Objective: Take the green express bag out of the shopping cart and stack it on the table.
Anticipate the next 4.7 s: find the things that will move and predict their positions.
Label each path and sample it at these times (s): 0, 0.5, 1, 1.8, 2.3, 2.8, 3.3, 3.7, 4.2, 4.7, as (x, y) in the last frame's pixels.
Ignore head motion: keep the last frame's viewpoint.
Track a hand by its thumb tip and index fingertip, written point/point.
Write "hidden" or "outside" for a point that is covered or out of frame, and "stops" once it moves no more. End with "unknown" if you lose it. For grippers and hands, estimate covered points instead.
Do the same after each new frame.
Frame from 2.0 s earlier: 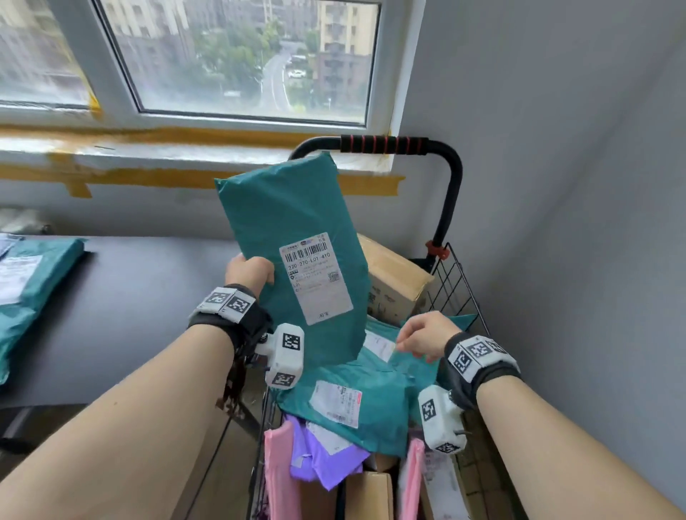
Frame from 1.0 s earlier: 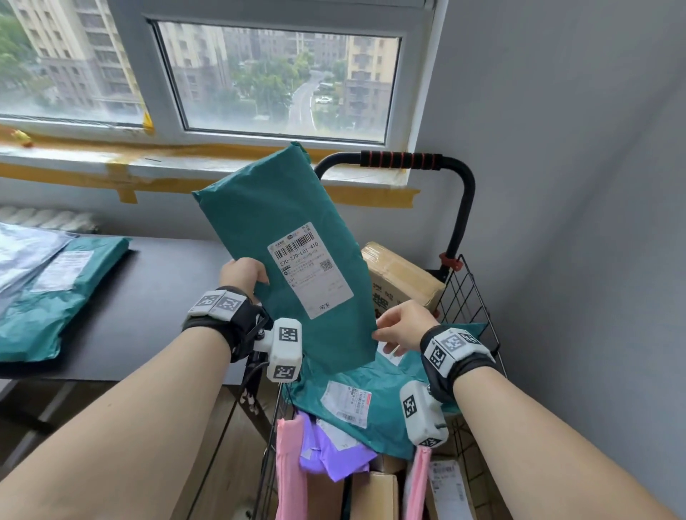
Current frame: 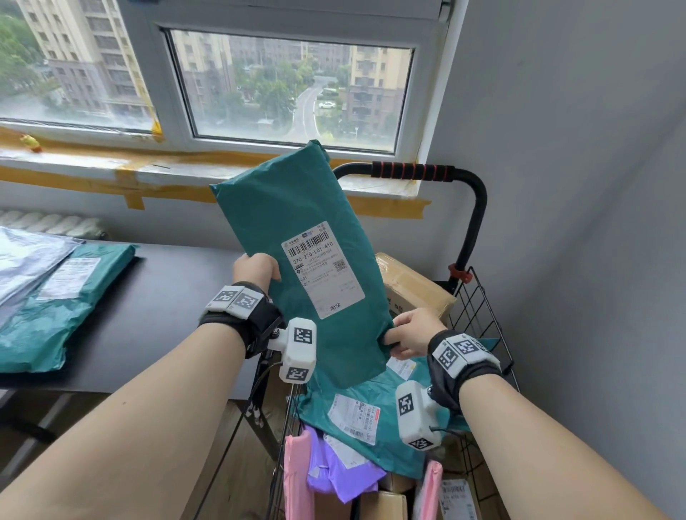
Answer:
large green express bag: (311, 266) (295, 269) (241, 293) outside (23, 291) (44, 296) (2, 293) stops
left hand: (271, 278)/(270, 269) (250, 279)/(250, 270) (200, 301)/(204, 290) outside outside (17, 302)/(13, 289) (10, 265)/(13, 256) (38, 278)/(54, 261) (160, 289)/(186, 266) (325, 327)/(336, 310)
right hand: (383, 342)/(384, 339) (421, 315)/(404, 321) (284, 298)/(284, 291) (24, 276)/(13, 280) (66, 272)/(91, 277) (72, 286)/(99, 293) (81, 253)/(98, 248) (84, 290)/(108, 270) (205, 357)/(229, 335) (392, 400)/(391, 388)

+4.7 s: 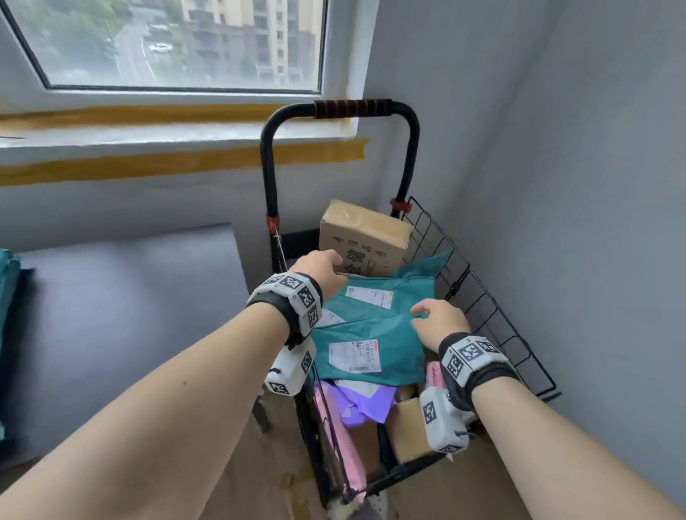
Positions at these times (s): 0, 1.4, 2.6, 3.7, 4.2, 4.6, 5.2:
green express bag with red-marked label: (367, 350) (380, 277) (96, 244) outside outside outside outside
left hand: (342, 275)/(341, 258) (375, 266)/(369, 263) (47, 270)/(36, 261) outside outside outside outside
right hand: (418, 319)/(409, 311) (417, 247)/(415, 228) (148, 202)/(136, 210) outside outside outside outside

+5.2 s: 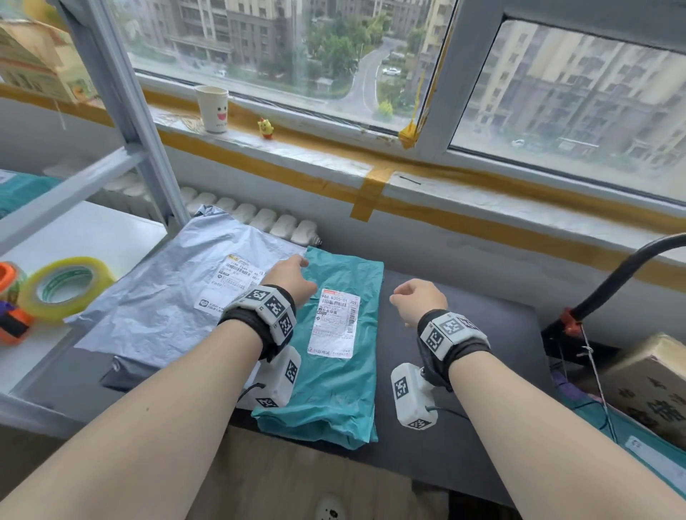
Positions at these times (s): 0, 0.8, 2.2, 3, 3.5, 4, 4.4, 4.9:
green express bag with yellow-marked label: hidden outside (663, 504) outside outside outside (645, 454) (390, 355)
left hand: (309, 283)/(306, 260) (581, 454)/(582, 415) (677, 474)/(669, 457) (679, 452)/(671, 443) outside outside (641, 461)/(602, 418) (336, 346)/(336, 310)
right hand: (392, 296)/(389, 292) outside outside outside outside outside outside (443, 344)/(444, 350)

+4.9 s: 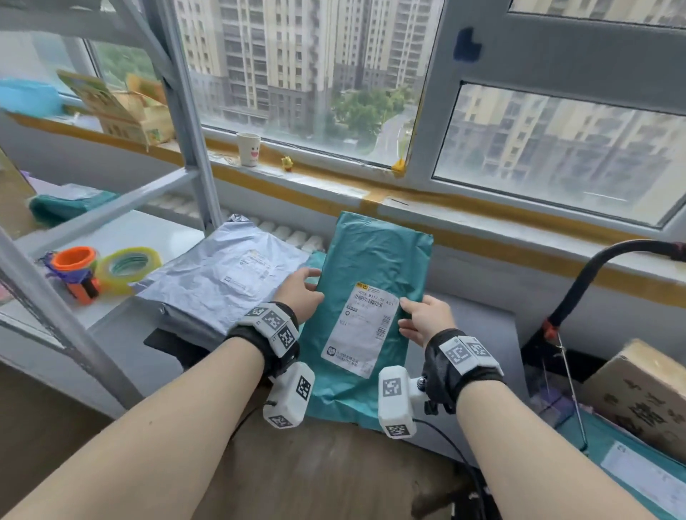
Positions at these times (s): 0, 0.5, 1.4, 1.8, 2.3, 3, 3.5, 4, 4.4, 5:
green express bag with yellow-marked label: (364, 316) (332, 301) (325, 319) stops
green express bag with yellow-marked label: (638, 472) (638, 472) (638, 472) (638, 472) (638, 472) (638, 472) (638, 472) (638, 472) (636, 493) (648, 509)
left hand: (319, 294)/(322, 273) (294, 293)/(304, 269) (304, 329)/(313, 293) (327, 297)/(332, 274) (466, 379)/(476, 370) outside outside (664, 444)/(653, 438) (608, 462)/(590, 452) (646, 476)/(649, 469)
right hand: (400, 300)/(399, 301) (361, 297)/(374, 275) (327, 338)/(342, 299) (362, 312)/(371, 292) (510, 412)/(503, 402) outside outside outside outside outside

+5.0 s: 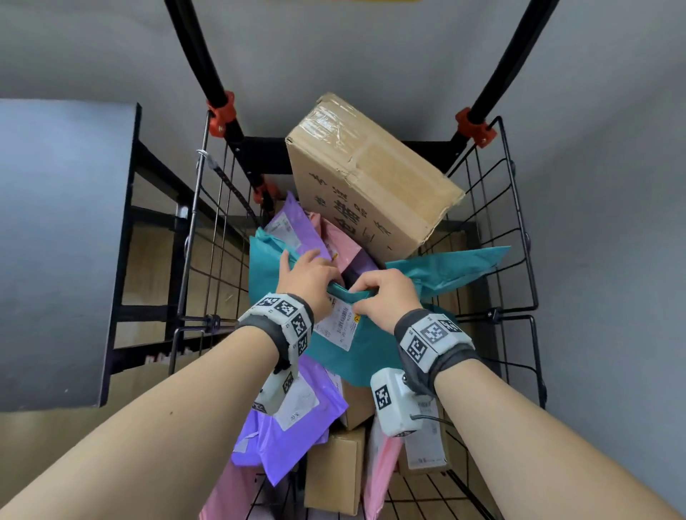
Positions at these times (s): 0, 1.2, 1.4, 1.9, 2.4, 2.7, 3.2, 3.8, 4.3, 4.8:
green express bag with yellow-marked label: (338, 319) (178, 308) (8, 402) hidden hidden hidden outside outside outside hidden
left hand: (322, 295)/(339, 280) (61, 343)/(52, 318) outside outside unknown
right hand: (354, 308)/(346, 299) (237, 337)/(267, 286) (93, 390)/(95, 374) outside outside outside outside outside unknown

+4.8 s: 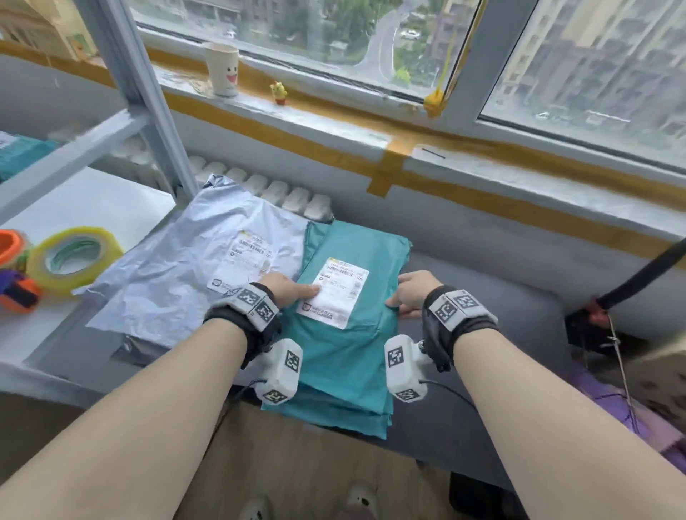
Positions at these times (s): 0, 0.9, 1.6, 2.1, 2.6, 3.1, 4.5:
left hand: (323, 289)/(300, 300) (320, 287)/(310, 261) (602, 401)/(603, 390) outside outside outside outside
right hand: (386, 308)/(382, 297) (389, 305)/(405, 290) (664, 505)/(657, 503) outside outside outside outside

